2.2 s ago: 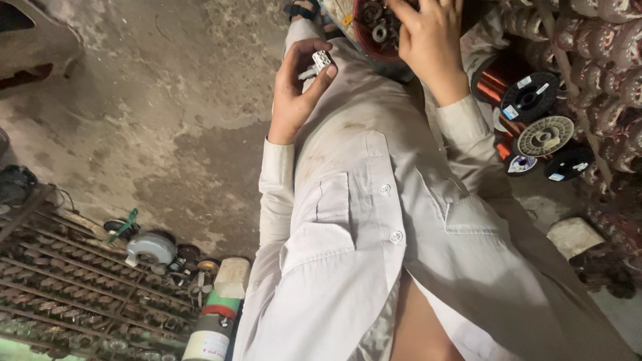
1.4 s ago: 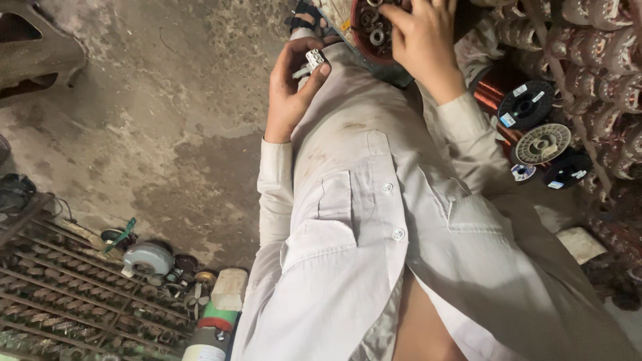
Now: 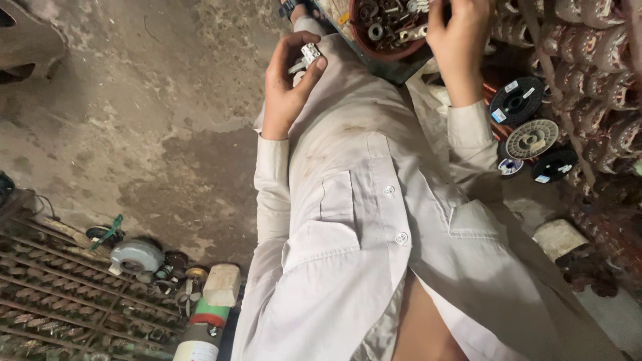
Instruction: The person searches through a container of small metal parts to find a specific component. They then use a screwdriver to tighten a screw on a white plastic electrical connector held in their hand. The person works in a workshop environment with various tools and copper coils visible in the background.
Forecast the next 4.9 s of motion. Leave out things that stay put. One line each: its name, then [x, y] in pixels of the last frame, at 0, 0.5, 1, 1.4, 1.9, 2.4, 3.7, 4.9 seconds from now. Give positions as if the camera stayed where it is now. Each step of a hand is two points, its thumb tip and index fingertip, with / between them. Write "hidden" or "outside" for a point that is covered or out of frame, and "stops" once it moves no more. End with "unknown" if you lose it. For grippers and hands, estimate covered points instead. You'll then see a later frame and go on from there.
white plastic electrical connector: [308, 55] [298, 66] [292, 83] [303, 61] [299, 58] [297, 69] [303, 62] [305, 53]
left hand: [325, 64]/[313, 44] [313, 69]/[300, 51] [306, 83]/[293, 68] [318, 65]/[305, 47] [313, 62]/[302, 44] [312, 71]/[300, 55] [317, 65]/[307, 49] [319, 57]/[309, 40]

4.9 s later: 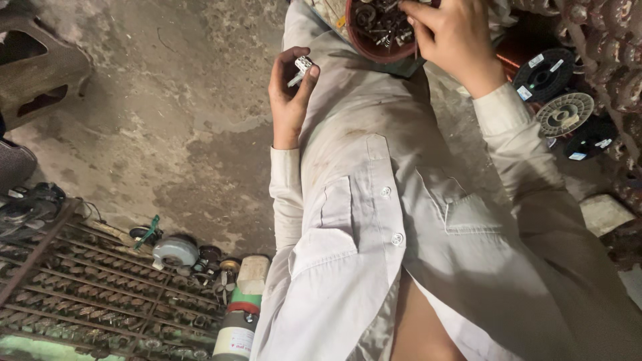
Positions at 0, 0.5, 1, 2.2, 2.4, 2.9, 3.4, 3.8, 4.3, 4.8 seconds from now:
white plastic electrical connector: [302, 66] [303, 70] [306, 73] [297, 79] [303, 82] [297, 81] [297, 77] [301, 75] stops
left hand: [316, 69]/[305, 54] [318, 71]/[306, 56] [320, 75]/[307, 59] [311, 80]/[299, 65] [316, 82]/[304, 67] [309, 83]/[298, 68] [312, 79]/[299, 65] [315, 77]/[303, 62] stops
right hand: [424, 26]/[408, 14] [411, 41]/[398, 37] [422, 22]/[406, 11] [411, 40]/[400, 36] [399, 38]/[386, 26] [410, 36]/[399, 30] unknown

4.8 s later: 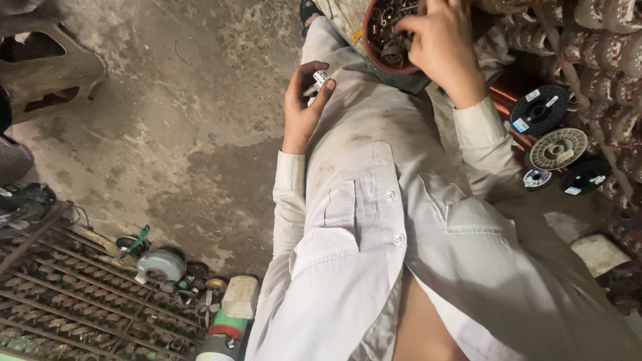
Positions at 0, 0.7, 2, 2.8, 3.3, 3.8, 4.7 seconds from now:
right hand: [422, 35]/[402, 27] [415, 27]/[401, 14] [419, 45]/[404, 33] [419, 26]/[397, 14] [427, 52]/[404, 45] [416, 39]/[399, 19] [414, 36]/[398, 20]

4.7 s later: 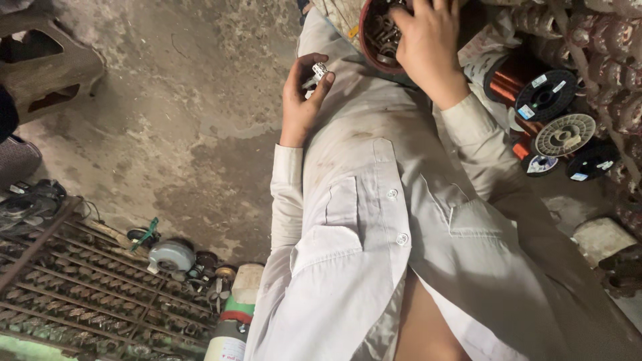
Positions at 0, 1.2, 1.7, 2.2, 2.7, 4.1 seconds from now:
white plastic electrical connector: [318, 72] [310, 78] [306, 71] [395, 86] [471, 62] [465, 63]
left hand: [332, 76]/[323, 61] [323, 83]/[315, 67] [320, 74]/[312, 61] [398, 93]/[394, 62] [370, 20]/outside [386, 14]/outside
right hand: [410, 33]/[393, 17] [404, 24]/[390, 11] [412, 39]/[396, 26] [405, 61]/[383, 53] [488, 35]/[478, 53] [479, 33]/[471, 52]

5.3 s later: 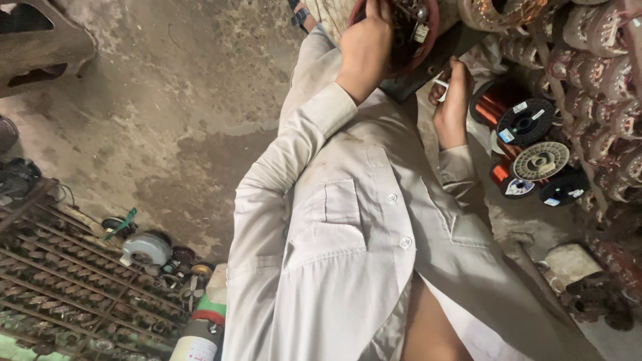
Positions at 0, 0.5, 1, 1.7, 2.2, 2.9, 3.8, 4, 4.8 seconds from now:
white plastic electrical connector: [442, 85] [441, 82] [454, 69] [406, 73] [418, 64] hidden hidden hidden hidden
left hand: [374, 29]/outside [377, 38]/[379, 3] [382, 70]/[398, 33] [376, 52]/[378, 20] [372, 68]/[383, 36] [354, 47]/[362, 27] [353, 74]/[377, 44] [355, 73]/[378, 46] [358, 55]/[359, 28]
right hand: [457, 60]/[451, 71] [454, 54]/[448, 65] [444, 49]/[444, 58] [400, 65]/[391, 43] [408, 56]/[394, 30] [398, 61]/[385, 31] [397, 59]/[385, 21] [397, 60]/[379, 26] [400, 63]/[386, 31]

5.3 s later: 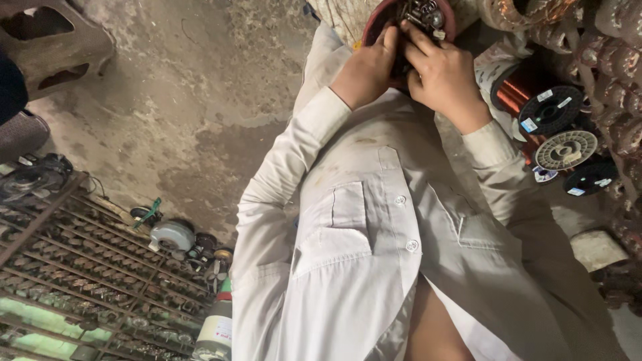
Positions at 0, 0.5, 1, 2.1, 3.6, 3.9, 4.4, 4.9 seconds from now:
red bowl of small metal parts: [408, 36] [409, 40] [410, 33] [414, 36] [414, 32] [413, 33] [417, 31] [417, 23]
left hand: [402, 74]/[392, 25] [390, 77]/[400, 35] [392, 60]/[395, 44] [394, 69]/[395, 43] [394, 51]/[388, 23] [399, 40]/[396, 10] [409, 28]/outside [417, 4]/outside
right hand: [416, 71]/[405, 45] [412, 74]/[403, 46] [414, 72]/[404, 44] [413, 80]/[403, 41] [418, 77]/[412, 51] [417, 83]/[422, 45] [413, 79]/[409, 41] [411, 69]/[417, 51]

